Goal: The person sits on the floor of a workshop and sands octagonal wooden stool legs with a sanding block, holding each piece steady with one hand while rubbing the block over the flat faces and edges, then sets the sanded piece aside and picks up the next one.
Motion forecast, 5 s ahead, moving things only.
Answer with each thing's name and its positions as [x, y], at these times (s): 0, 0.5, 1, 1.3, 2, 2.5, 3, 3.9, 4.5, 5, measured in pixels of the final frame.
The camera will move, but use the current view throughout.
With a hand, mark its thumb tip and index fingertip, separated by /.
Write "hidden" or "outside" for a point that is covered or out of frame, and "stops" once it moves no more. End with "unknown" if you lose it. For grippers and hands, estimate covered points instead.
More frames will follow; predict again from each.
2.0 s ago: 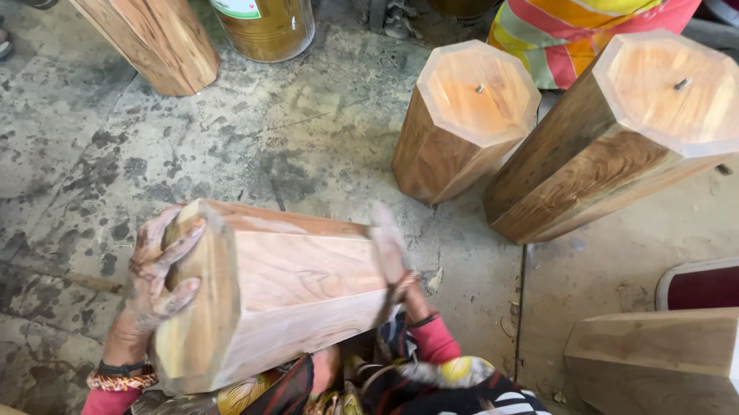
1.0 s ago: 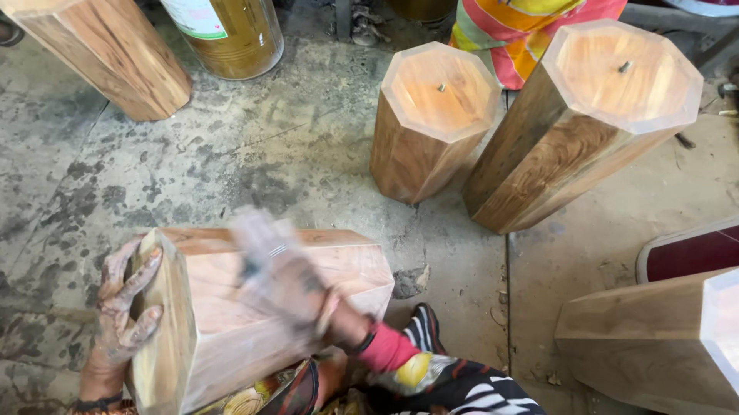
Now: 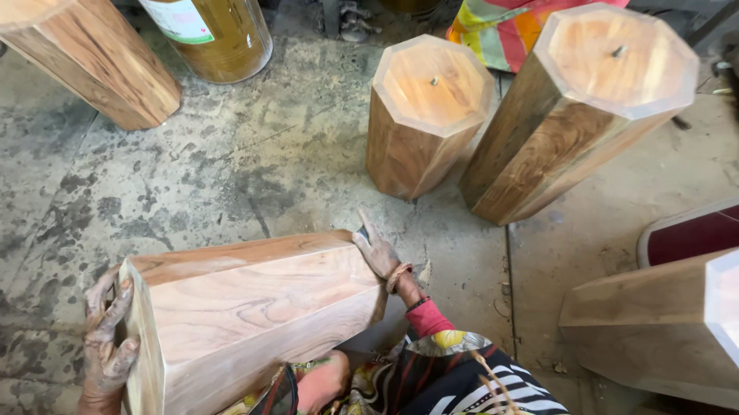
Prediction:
octagonal wooden stool leg: [245, 317] [246, 323] [258, 315] [265, 304] [297, 276] [305, 274] [293, 279] [294, 309] stops
gray sandpaper pad: [365, 236] [335, 263] [230, 320] [306, 287] [412, 242] [267, 247] [291, 235] [353, 240] [316, 250] [241, 272]
left hand: [139, 335]/[132, 282] [140, 340]/[131, 287] [170, 322]/[158, 270] [155, 299]/[122, 269] [238, 269]/[218, 200] [251, 255]/[238, 201] [238, 270]/[222, 214] [241, 337]/[237, 284] [261, 322]/[257, 266] [242, 319]/[229, 274]
right hand: [345, 232]/[354, 200] [325, 271]/[328, 235] [249, 321]/[225, 277] [364, 230]/[362, 215] [400, 237]/[414, 214] [294, 259]/[294, 200] [306, 251]/[308, 203] [357, 233]/[357, 204] [340, 262]/[330, 212] [273, 282]/[255, 226]

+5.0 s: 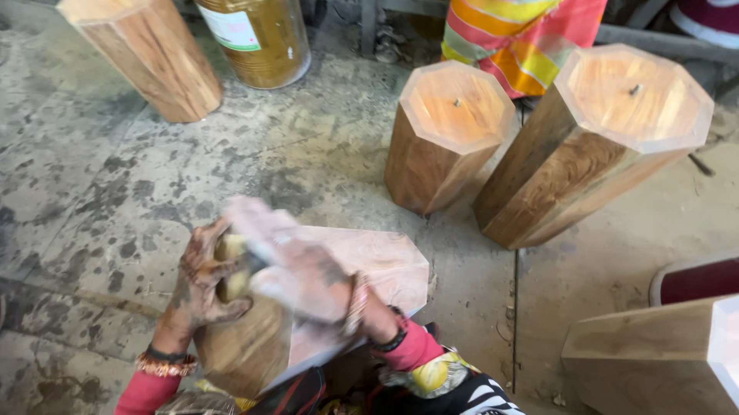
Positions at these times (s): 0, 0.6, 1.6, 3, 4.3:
octagonal wooden stool leg: [306, 305] [304, 300] [281, 276] [295, 254] [289, 265]
gray sandpaper pad: [259, 258] [327, 237] [384, 236] hidden hidden
left hand: [253, 304]/[247, 260] [239, 287]/[237, 238] [212, 268]/[201, 229] [240, 243]/[230, 202] [225, 253]/[216, 212]
right hand: [287, 272]/[277, 218] [335, 254]/[337, 216] [381, 233]/[386, 209] [388, 220]/[397, 190] [385, 215]/[394, 188]

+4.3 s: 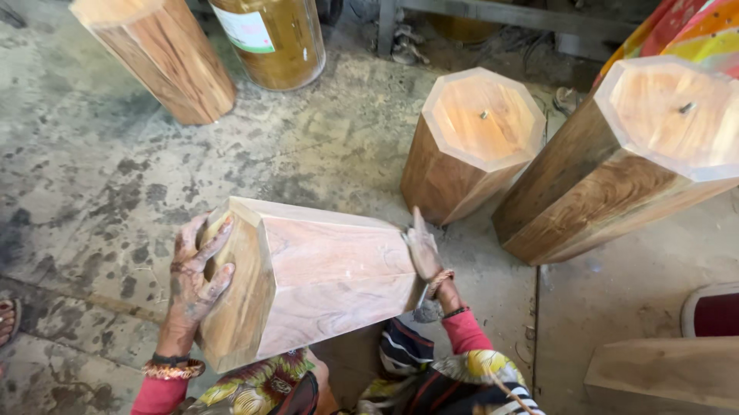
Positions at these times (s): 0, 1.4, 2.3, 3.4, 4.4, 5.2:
octagonal wooden stool leg: [303, 280] [306, 278] [313, 280] [304, 290] [304, 296] [297, 292]
gray sandpaper pad: hidden hidden [250, 214] [394, 226] [236, 287] [394, 249]
left hand: [238, 268]/[229, 225] [236, 265]/[229, 223] [253, 258]/[246, 221] [233, 283]/[235, 242] [209, 292]/[204, 257] [223, 285]/[216, 243]
right hand: [401, 226]/[411, 197] [402, 229]/[408, 205] [293, 234]/[288, 194] [385, 228]/[386, 204] [260, 303]/[262, 241] [393, 252]/[401, 220]

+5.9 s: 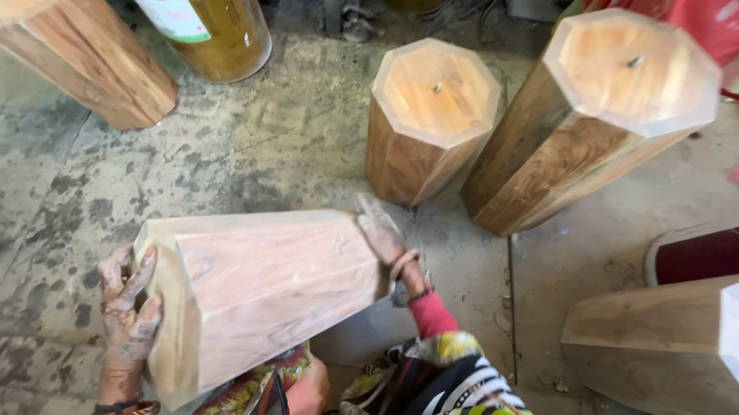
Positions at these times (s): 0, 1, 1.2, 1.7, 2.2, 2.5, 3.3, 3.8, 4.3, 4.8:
octagonal wooden stool leg: [256, 297] [267, 289] [255, 300] [255, 291] [253, 298] [242, 300] [266, 287] [274, 285] [293, 255] [333, 223]
gray sandpaper pad: [365, 219] [222, 271] [327, 222] [243, 290] [293, 255] [366, 238] [393, 236] [359, 264] [304, 266] [418, 214]
left hand: [164, 296]/[155, 253] [172, 285]/[163, 242] [158, 296]/[154, 253] [150, 304]/[144, 260] [151, 303]/[138, 261] [140, 318]/[127, 270] [173, 294]/[158, 251] [186, 280]/[171, 238] [240, 244]/[217, 202] [328, 183]/[333, 140]
right hand: [353, 216]/[358, 190] [247, 282]/[241, 228] [318, 238]/[325, 196] [256, 299]/[249, 230] [288, 268]/[297, 219] [352, 237]/[370, 209] [382, 239]/[405, 213] [343, 274]/[368, 233] [309, 282]/[324, 226] [412, 199]/[420, 186]

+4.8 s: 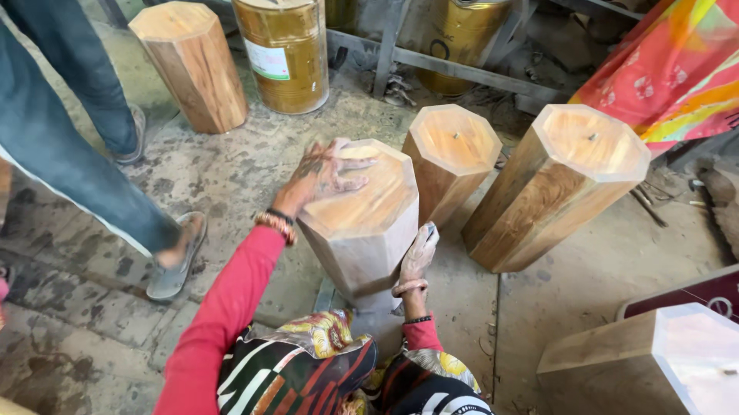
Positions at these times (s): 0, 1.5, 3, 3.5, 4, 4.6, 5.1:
octagonal wooden stool leg: [360, 225] [382, 255] [377, 254] [377, 254] [392, 244] [391, 246] [379, 237]
gray sandpaper pad: [427, 234] [421, 261] [433, 199] [439, 212] [449, 215] [441, 206] [486, 235]
left hand: [367, 188]/[376, 160] [383, 211]/[387, 175] [372, 197]/[388, 174] [374, 194]/[388, 173] [382, 185]/[390, 167] [375, 188]/[386, 170] [369, 189]/[374, 177]
right hand: [425, 219]/[432, 213] [452, 281]/[424, 251] [462, 214]/[427, 189] [468, 223]/[437, 198] [474, 235]/[444, 205] [464, 223]/[438, 194] [491, 249]/[471, 225]

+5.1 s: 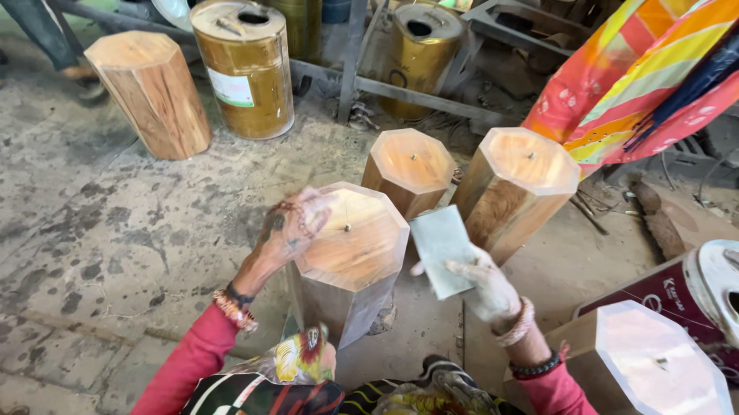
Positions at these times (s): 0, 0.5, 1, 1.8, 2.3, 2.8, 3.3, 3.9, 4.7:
gray sandpaper pad: [445, 251] [383, 277] [356, 248] [355, 310] [354, 319] [359, 330] [355, 335] [344, 343] [357, 343]
left hand: [333, 212]/[337, 200] [357, 262]/[359, 249] [342, 224]/[348, 226] [345, 292]/[344, 282] [345, 296]/[352, 297] [345, 306]/[354, 305] [341, 309]/[352, 310] [343, 311]/[344, 314] [345, 323]/[363, 310]
right hand: [450, 265]/[431, 243] [386, 293]/[365, 261] [343, 288]/[361, 224] [382, 307]/[353, 302] [373, 316]/[369, 324] [373, 330]/[363, 304] [373, 333]/[361, 314] [373, 348]/[349, 323] [360, 336]/[366, 342]

